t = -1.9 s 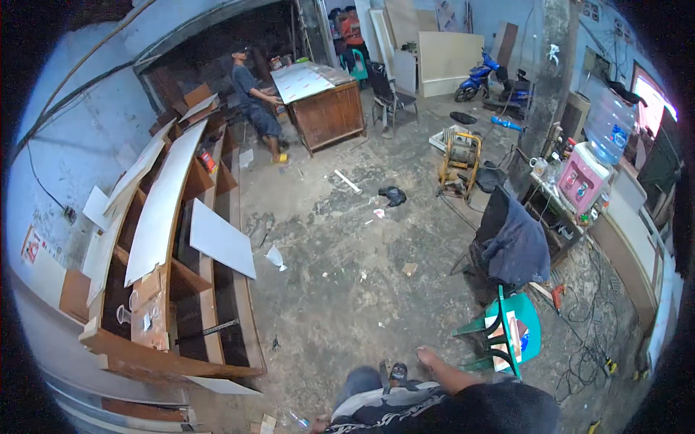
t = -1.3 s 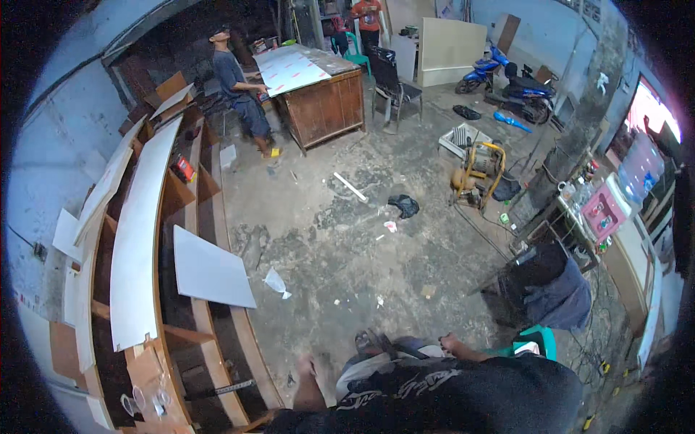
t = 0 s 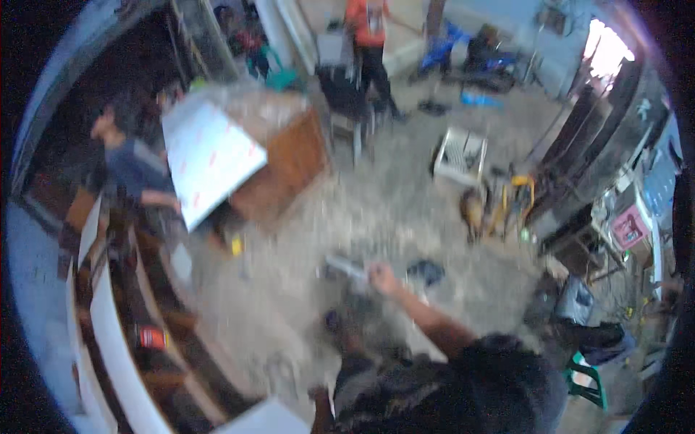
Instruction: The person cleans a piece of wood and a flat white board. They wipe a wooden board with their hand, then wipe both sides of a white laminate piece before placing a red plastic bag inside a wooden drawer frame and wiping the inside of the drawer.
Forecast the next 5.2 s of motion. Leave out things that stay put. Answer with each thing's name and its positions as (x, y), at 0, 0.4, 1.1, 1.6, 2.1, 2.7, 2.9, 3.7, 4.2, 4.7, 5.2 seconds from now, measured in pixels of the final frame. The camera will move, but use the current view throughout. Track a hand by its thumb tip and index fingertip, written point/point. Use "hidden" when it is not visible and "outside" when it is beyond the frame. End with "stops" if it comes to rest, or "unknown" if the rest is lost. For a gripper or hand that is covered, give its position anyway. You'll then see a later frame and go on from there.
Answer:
black padded chair: (345, 100) (345, 100) (345, 100) (345, 100) (354, 102) (371, 96) (379, 95) stops
left hand: (324, 375)/(325, 377) (291, 334)/(289, 336) (307, 275)/(306, 272) (308, 188)/(306, 184) (305, 108)/(300, 107) (308, 101)/(298, 99) (309, 102)/(298, 104) (307, 108)/(298, 103) (271, 88)/(262, 86) (259, 109)/(249, 108) (260, 113)/(249, 113)
right hand: (371, 284)/(371, 283) (417, 317)/(420, 317) (403, 257)/(403, 256) (362, 140)/(363, 136) (351, 79)/(353, 68) (383, 69)/(385, 61) (402, 66)/(401, 57) (377, 90)/(378, 88) (350, 87)/(348, 85) (319, 138)/(314, 137) (315, 145)/(313, 143)

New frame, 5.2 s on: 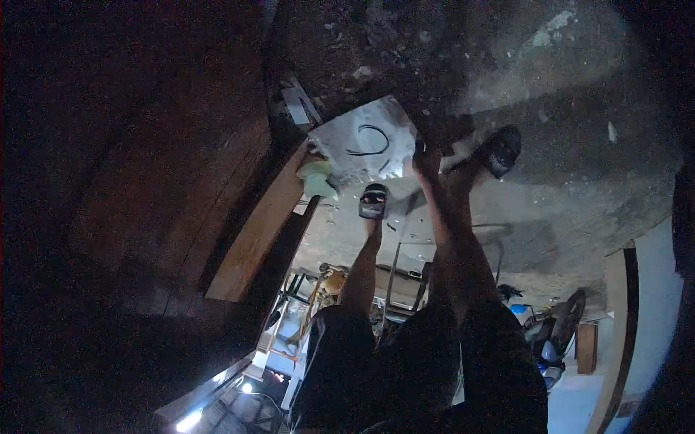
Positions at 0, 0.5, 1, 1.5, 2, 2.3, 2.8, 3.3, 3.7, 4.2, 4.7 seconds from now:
thin board with white smears: (365, 141) (402, 150) (459, 176) (464, 187) (444, 146) (457, 150) (474, 94) (448, 168) (418, 160) (384, 211) outside
curled black strip: (383, 148) (436, 162) (488, 181) (545, 192) (505, 149) (462, 165) hidden hidden hidden hidden hidden
left hand: (136, 324)/(86, 316) (149, 320)/(94, 312) (179, 309)/(117, 311) (475, 312)/(479, 302) (468, 265)/(461, 251) (426, 281)/(414, 273) (501, 264)/(500, 264) (615, 229)/(612, 225) (664, 193)/(661, 186) unknown
right hand: (409, 141)/(428, 120) (487, 135)/(487, 132) (543, 212)/(539, 212) (597, 233)/(587, 225) (553, 110)/(552, 108) (524, 79)/(529, 69) (549, 13)/(554, 20) (403, 25)/(463, 48) (368, 129)/(406, 99) (370, 212)/(408, 187) unknown

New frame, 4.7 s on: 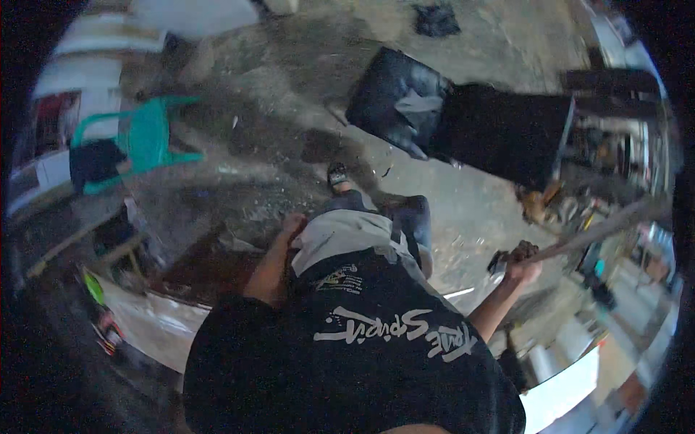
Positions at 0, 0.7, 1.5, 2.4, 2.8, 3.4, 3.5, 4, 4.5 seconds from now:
thin board with white smears: (592, 233) (300, 67) (214, 116) (189, 198) (207, 185) (319, 106) (290, 87) (298, 112) (297, 167)
white laminate shard: hidden hidden hidden hidden hidden (258, 285) (251, 258) stops
left hand: (314, 215)/(313, 220) (335, 226)/(337, 226) (317, 202)/(316, 204) (180, 183)/(180, 189) (216, 180)/(214, 189) (296, 80)/(305, 80) (284, 68)/(291, 66) (268, 104)/(265, 97) (260, 162)/(254, 159)
right hand: (548, 253)/(540, 257) (366, 74)/(358, 71) (212, 98)/(215, 92) (184, 188)/(188, 177) (174, 190)/(173, 185) (251, 287)/(253, 296) (266, 314)/(269, 322) (325, 275)/(324, 287) (324, 273)/(318, 278)

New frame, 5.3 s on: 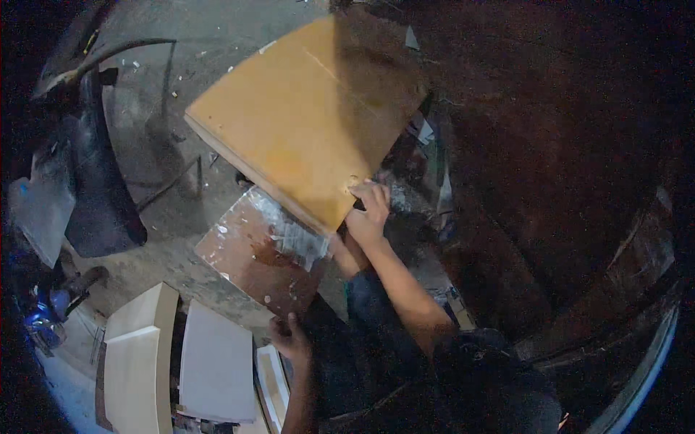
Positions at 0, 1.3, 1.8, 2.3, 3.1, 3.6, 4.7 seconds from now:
thin board with white smears: (264, 250) (280, 242) (278, 241) (283, 247) stops
brown wooden drawer panel: (309, 125) (497, 93) (433, 225) stops
bunch of white laminate strips: (421, 130) (421, 130) (421, 130) (421, 130) (410, 129) (348, 156) (384, 145)
left hand: (292, 315)/(290, 317) (293, 315)/(289, 315) (292, 315)/(288, 319) (283, 320)/(282, 324) (281, 324)/(277, 327) (282, 319)/(281, 326) (286, 322)/(281, 320)
right hand: (348, 198)/(354, 191) (527, 144)/(531, 147) (458, 133)/(492, 128) (395, 126)/(417, 105) (404, 131)/(418, 121) (379, 120)/(367, 119) (384, 169)/(376, 174)

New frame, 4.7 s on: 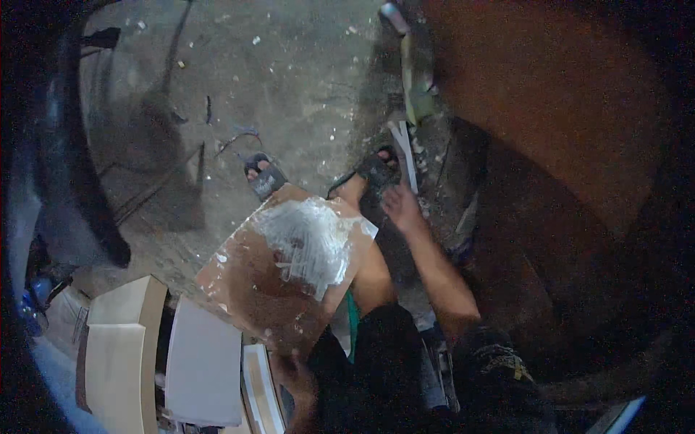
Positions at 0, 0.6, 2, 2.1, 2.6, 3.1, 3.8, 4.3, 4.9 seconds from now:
thin board with white smears: (288, 266) (289, 281) (379, 429) outside (377, 399) (354, 365) (354, 365) (388, 388) (316, 362)
left hand: (297, 351)/(289, 347) (264, 340)/(266, 338) (384, 408)/(388, 411) (404, 417)/(410, 433) (369, 394)/(396, 400) (356, 376)/(379, 375) (361, 391)/(370, 399) outside/(335, 428) (208, 390)/(205, 344)
right hand: (403, 181)/(392, 183) (348, 277)/(409, 243) (443, 420)/(446, 410) (449, 426)/(450, 416) (437, 399)/(440, 388) (408, 368)/(402, 353) (441, 350)/(422, 328) (475, 352)/(464, 330) (409, 342)/(410, 327)

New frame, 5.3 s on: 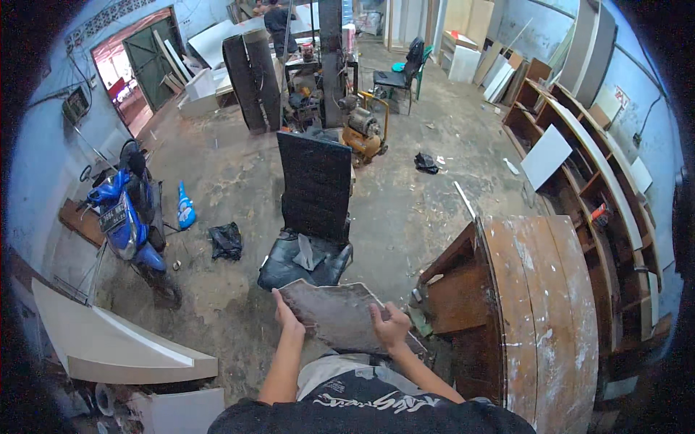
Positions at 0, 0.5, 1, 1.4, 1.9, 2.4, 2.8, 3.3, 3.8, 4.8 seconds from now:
thin board with white smears: (337, 315) (329, 321) (353, 307) (360, 317) (357, 316) (368, 313) (365, 310) (332, 328) (326, 326) (413, 161)
left hand: (273, 289)/(289, 292) (265, 295)/(282, 295) (313, 274)/(304, 268) (321, 261)/(315, 278) (328, 266)/(323, 277) (346, 286)/(332, 273) (337, 282)/(321, 273) (289, 321)/(272, 312) (284, 316)/(263, 304) (387, 139)/(376, 127)
right hand: (373, 306)/(384, 313) (363, 313)/(376, 319) (380, 310)/(390, 316) (387, 316)/(396, 327) (389, 311)/(399, 317) (388, 310)/(406, 307) (382, 302)/(400, 299) (334, 319)/(347, 311) (341, 318)/(347, 310) (445, 186)/(444, 188)

